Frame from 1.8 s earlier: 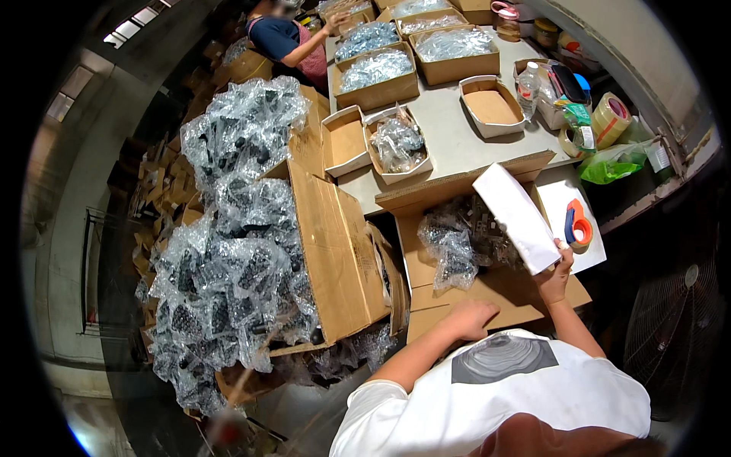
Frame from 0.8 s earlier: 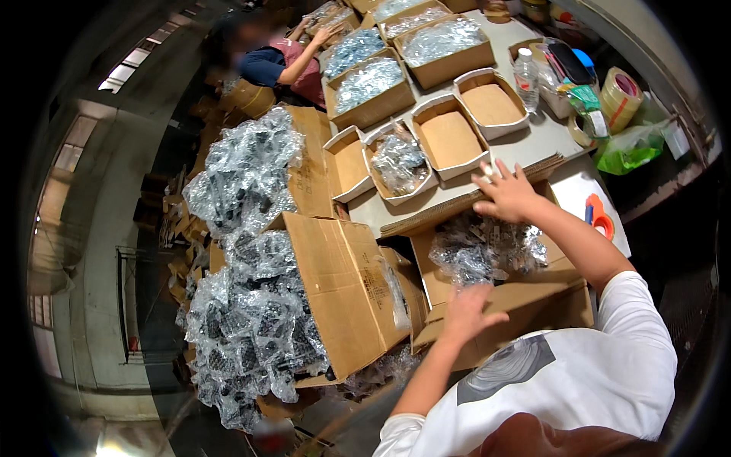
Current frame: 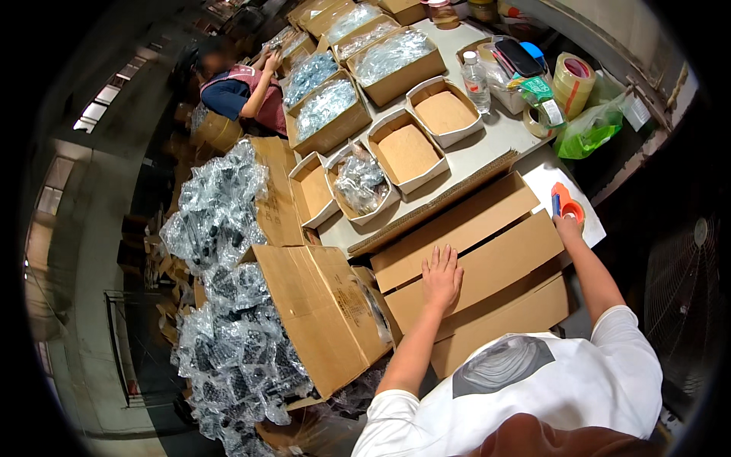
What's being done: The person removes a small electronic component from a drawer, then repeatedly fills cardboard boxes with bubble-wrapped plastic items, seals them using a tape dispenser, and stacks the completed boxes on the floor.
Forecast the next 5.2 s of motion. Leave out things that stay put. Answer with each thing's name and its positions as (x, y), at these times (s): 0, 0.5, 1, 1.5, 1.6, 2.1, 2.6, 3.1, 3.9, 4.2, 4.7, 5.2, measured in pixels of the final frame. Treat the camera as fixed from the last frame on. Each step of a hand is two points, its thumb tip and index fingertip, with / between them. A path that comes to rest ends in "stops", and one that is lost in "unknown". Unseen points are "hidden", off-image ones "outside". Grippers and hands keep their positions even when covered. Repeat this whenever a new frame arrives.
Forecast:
brown cardboard box: (471, 254) (462, 261) (462, 261) (472, 254) (461, 258) (464, 265) (460, 262) (459, 254) (457, 252) (456, 253) (455, 260) (441, 276)
blue and orange tape dispenser: (565, 206) (486, 250) (476, 274) (481, 278) (471, 279) (473, 273) (470, 274) (485, 301) (494, 314) (490, 306) (503, 276) (473, 266)
left hand: (460, 269)/(454, 251) (446, 227)/(471, 234) (453, 220)/(449, 225) (454, 214)/(448, 215) (442, 213)/(438, 202) (476, 314)/(464, 276) (475, 285)/(457, 256) (476, 284)/(455, 248) (478, 287)/(460, 239) (477, 290)/(462, 241) (489, 279)/(480, 255) (459, 308)/(432, 319)
right hand: (560, 223)/(558, 220) (493, 278)/(505, 255) (481, 301)/(493, 280) (484, 303)/(494, 279) (479, 302)/(486, 276) (478, 288)/(478, 261) (476, 291)/(477, 262) (492, 319)/(491, 293) (503, 338)/(501, 308) (500, 321)/(497, 297) (503, 290)/(503, 268) (425, 251)/(413, 234)

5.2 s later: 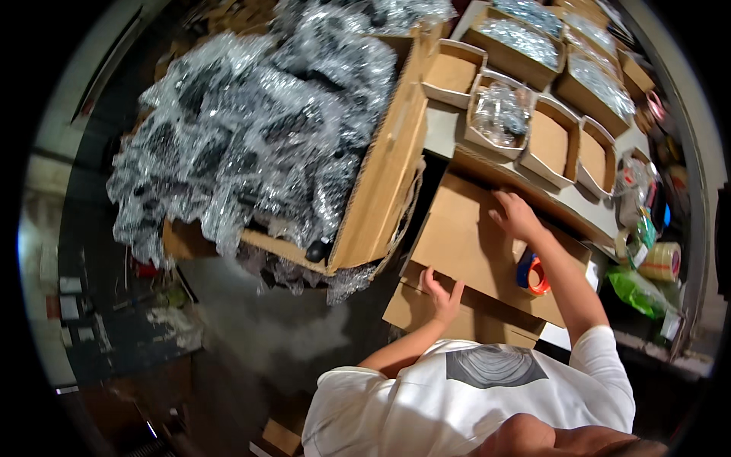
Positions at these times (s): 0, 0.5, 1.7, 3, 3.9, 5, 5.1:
brown cardboard box: (491, 249) (492, 248) (477, 271) (508, 286) (509, 286) (514, 290) (523, 291)
blue and orange tape dispenser: (532, 273) (532, 273) (532, 273) (484, 264) (499, 279) (552, 310) (559, 308)
left hand: (460, 282)/(430, 267) (457, 252)/(461, 266) (468, 253)/(458, 257) (448, 235)/(460, 250) (448, 244)/(451, 249) (464, 238)/(464, 242) (465, 206)/(473, 218)
right hand: (493, 216)/(496, 195) (470, 191)/(473, 188) (459, 222)/(467, 220) (491, 290)/(503, 264) (517, 303)/(502, 273) (552, 334)/(551, 301) (564, 318)/(585, 293)

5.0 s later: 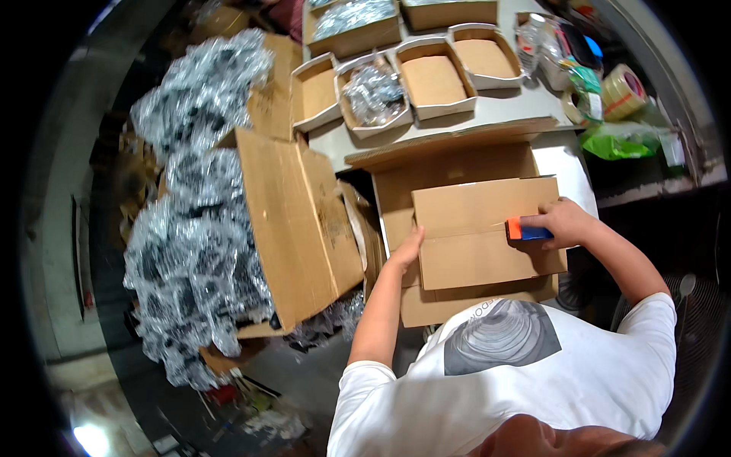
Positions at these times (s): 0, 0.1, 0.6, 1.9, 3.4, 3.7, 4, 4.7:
brown cardboard box: (489, 232) (489, 231) (506, 245) (485, 251) (490, 257) (488, 250) (484, 251) (463, 252)
blue and orange tape dispenser: (529, 228) (534, 223) (524, 231) (524, 231) (507, 242) (538, 226) (525, 226) (539, 224)
left hand: (417, 220)/(426, 220) (398, 195)/(417, 195) (514, 188)/(512, 190) (497, 205)/(499, 208) (506, 220)/(495, 227) (507, 219)/(498, 226) (509, 243)/(503, 238) (499, 265)/(487, 230)
right hand: (550, 248)/(528, 218) (551, 225)/(555, 188) (518, 272)/(555, 258) (505, 275)/(518, 258) (517, 241)/(523, 234) (547, 224)/(555, 217) (529, 227)/(541, 219) (531, 244)/(538, 232)

